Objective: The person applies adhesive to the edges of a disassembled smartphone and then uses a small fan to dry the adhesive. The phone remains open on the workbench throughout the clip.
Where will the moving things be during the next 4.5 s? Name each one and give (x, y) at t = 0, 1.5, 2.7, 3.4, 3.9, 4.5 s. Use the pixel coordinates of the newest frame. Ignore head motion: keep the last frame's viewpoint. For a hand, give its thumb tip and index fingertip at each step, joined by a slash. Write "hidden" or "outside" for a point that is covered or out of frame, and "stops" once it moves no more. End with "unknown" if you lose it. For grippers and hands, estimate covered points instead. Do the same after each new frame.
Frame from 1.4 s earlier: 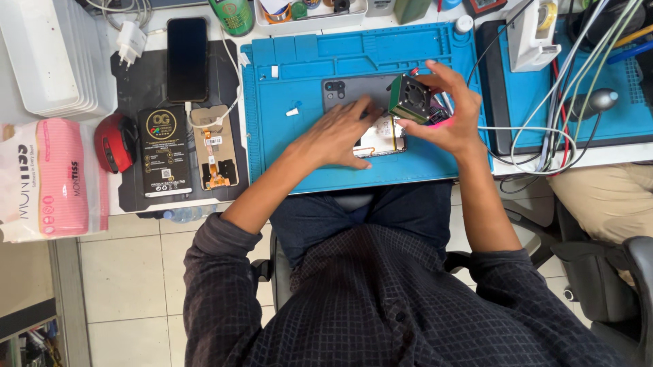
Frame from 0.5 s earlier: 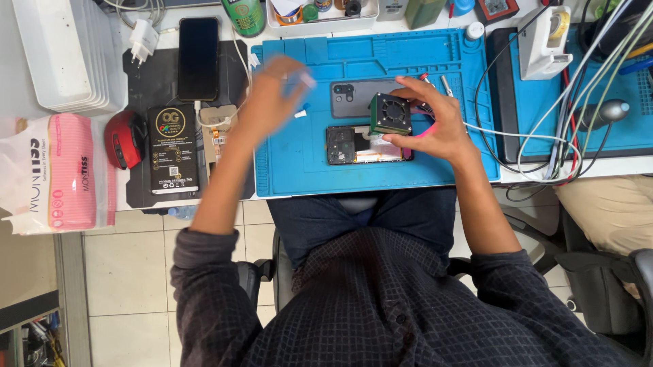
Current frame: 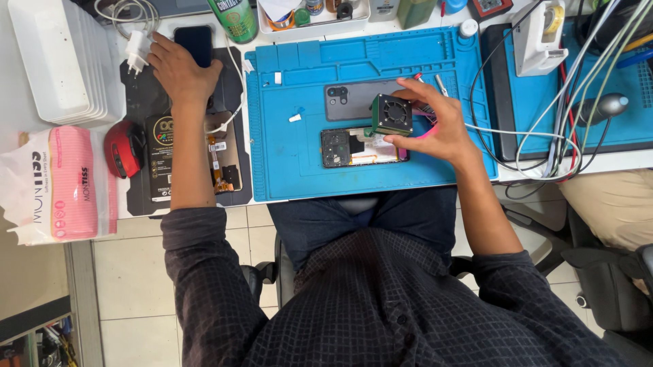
small green and black fan: (393, 114) (355, 121) (347, 124) (336, 144) (362, 113) (411, 111)
left hand: (216, 64)/(151, 34) (344, 173)/(327, 113) (344, 173)/(327, 118) (344, 173)/(325, 115) (342, 173)/(317, 106) (342, 173)/(319, 106)
right hand: (387, 140)/(399, 79) (354, 148)/(355, 87) (345, 153)/(346, 90) (341, 169)/(332, 108) (362, 143)/(364, 75) (403, 137)/(419, 72)

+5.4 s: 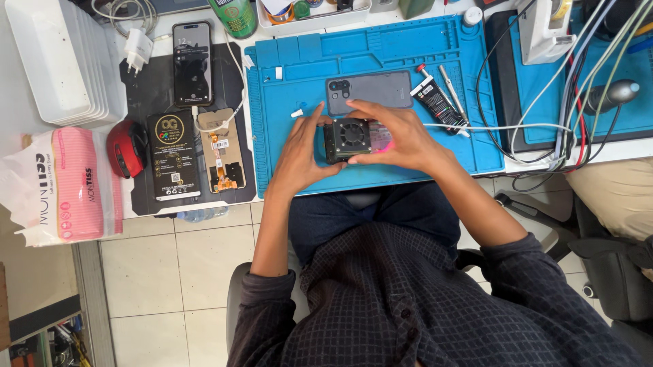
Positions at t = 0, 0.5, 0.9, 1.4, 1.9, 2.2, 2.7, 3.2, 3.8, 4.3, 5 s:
small green and black fan: (350, 138) (349, 110) (346, 115) (344, 120) (339, 133) (347, 110) (343, 118) (343, 120) (343, 120) (343, 124) (360, 113)
right hand: (355, 164)/(349, 99) (349, 141)/(352, 73) (345, 146)/(345, 77) (345, 151)/(343, 81) (343, 161)/(332, 98) (344, 144)/(343, 75) (344, 148)/(339, 83) (344, 150)/(339, 84) (343, 150)/(338, 85) (344, 154)/(337, 88) (360, 143)/(360, 76)

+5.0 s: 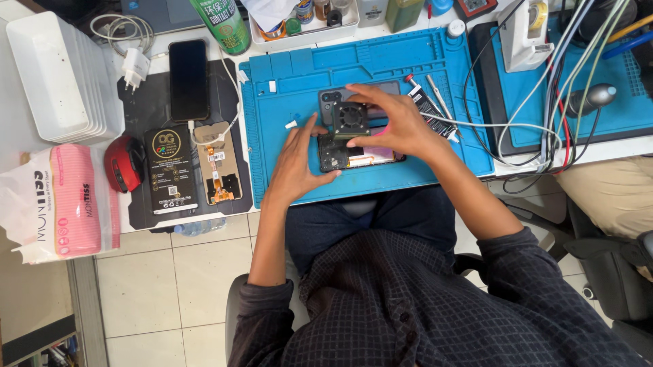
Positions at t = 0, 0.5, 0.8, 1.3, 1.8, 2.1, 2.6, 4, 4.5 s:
small green and black fan: (350, 119) (389, 108) (403, 110) (400, 134) (360, 146) (343, 141) (344, 111) (342, 121) (337, 132)
right hand: (352, 148)/(348, 84) (386, 138)/(393, 73) (397, 138)/(408, 74) (399, 160)/(400, 98) (365, 175)/(353, 113) (348, 169)/(337, 103) (344, 141)/(346, 75) (340, 152)/(342, 89) (340, 161)/(334, 99)

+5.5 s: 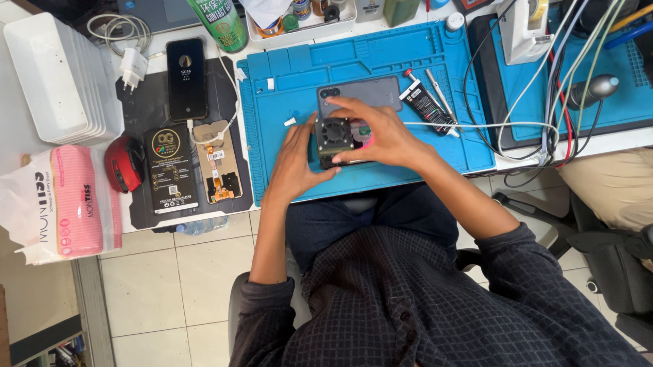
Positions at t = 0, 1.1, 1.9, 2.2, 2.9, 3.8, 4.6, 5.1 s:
small green and black fan: (336, 136) (344, 110) (335, 123) (329, 141) (336, 135) (395, 112) (353, 140) (336, 122)
right hand: (337, 164)/(329, 97) (342, 143)/(344, 73) (334, 153)/(334, 86) (334, 169)/(324, 104) (339, 165)/(329, 97) (392, 142)/(398, 72) (359, 169)/(344, 101) (334, 151)/(337, 87)

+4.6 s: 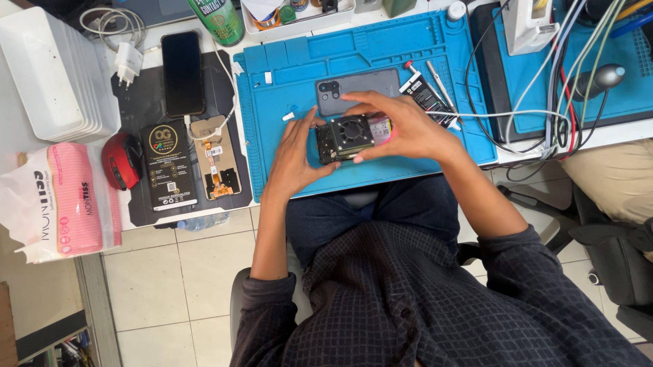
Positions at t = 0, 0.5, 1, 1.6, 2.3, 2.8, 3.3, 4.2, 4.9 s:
small green and black fan: (352, 135) (336, 116) (340, 124) (339, 123) (339, 124) (339, 122) (347, 114) (333, 137) (338, 131)
small white tube cap: (289, 116) (289, 116) (289, 116) (289, 116) (289, 116) (289, 116) (289, 116) (289, 116) (307, 102)
left hand: (338, 169)/(314, 106) (340, 168)/(314, 107) (345, 160)/(316, 105) (340, 143)/(322, 104) (342, 143)/(323, 106) (342, 142)/(321, 104) (346, 169)/(314, 101) (337, 168)/(317, 113) (323, 155)/(308, 108)
right hand: (358, 163)/(343, 94) (334, 146)/(336, 79) (341, 157)/(330, 90) (367, 125)/(341, 82) (368, 127)/(341, 79) (361, 138)/(339, 78) (350, 141)/(337, 69) (343, 163)/(323, 92) (346, 161)/(331, 87)

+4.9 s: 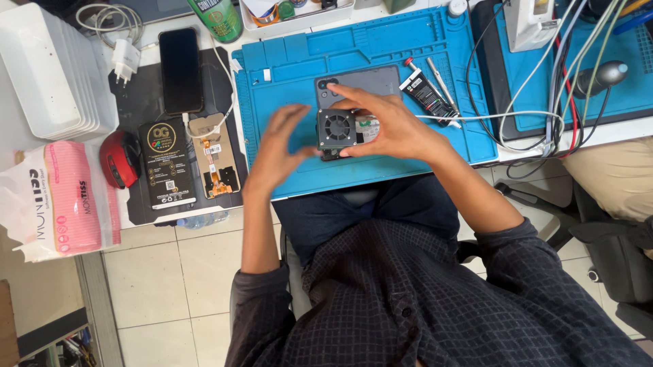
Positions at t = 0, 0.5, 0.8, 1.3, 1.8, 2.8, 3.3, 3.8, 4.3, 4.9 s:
small green and black fan: (336, 129) (352, 135) (369, 136) (405, 123) (373, 127) (366, 127) stops
black adhesive tube: (428, 98) (428, 98) (428, 98) (445, 95) (423, 10) (358, 77) (363, 51) (334, 97) (337, 113) (341, 117)
small white tube cap: (305, 99) (319, 89) (405, 64) hidden hidden (329, 71) (327, 70) (396, 65) (381, 96) (381, 104)
left hand: (321, 154)/(306, 106) (320, 93)/(315, 86) (409, 65)/(410, 62) (447, 101)/(442, 87) (416, 14)/(392, 4) (354, 74)/(333, 64) (359, 83)/(330, 68) (351, 92)/(350, 74) (363, 114)/(349, 87) (367, 117)/(351, 89)
right hand: (344, 160)/(329, 84) (356, 165)/(343, 86) (369, 163)/(357, 92) (399, 151)/(403, 79) (378, 151)/(361, 96) (356, 80)/(372, 65) (331, 80)/(333, 66) (395, 69)/(406, 57) (384, 102)/(390, 92) (381, 109)/(388, 100)

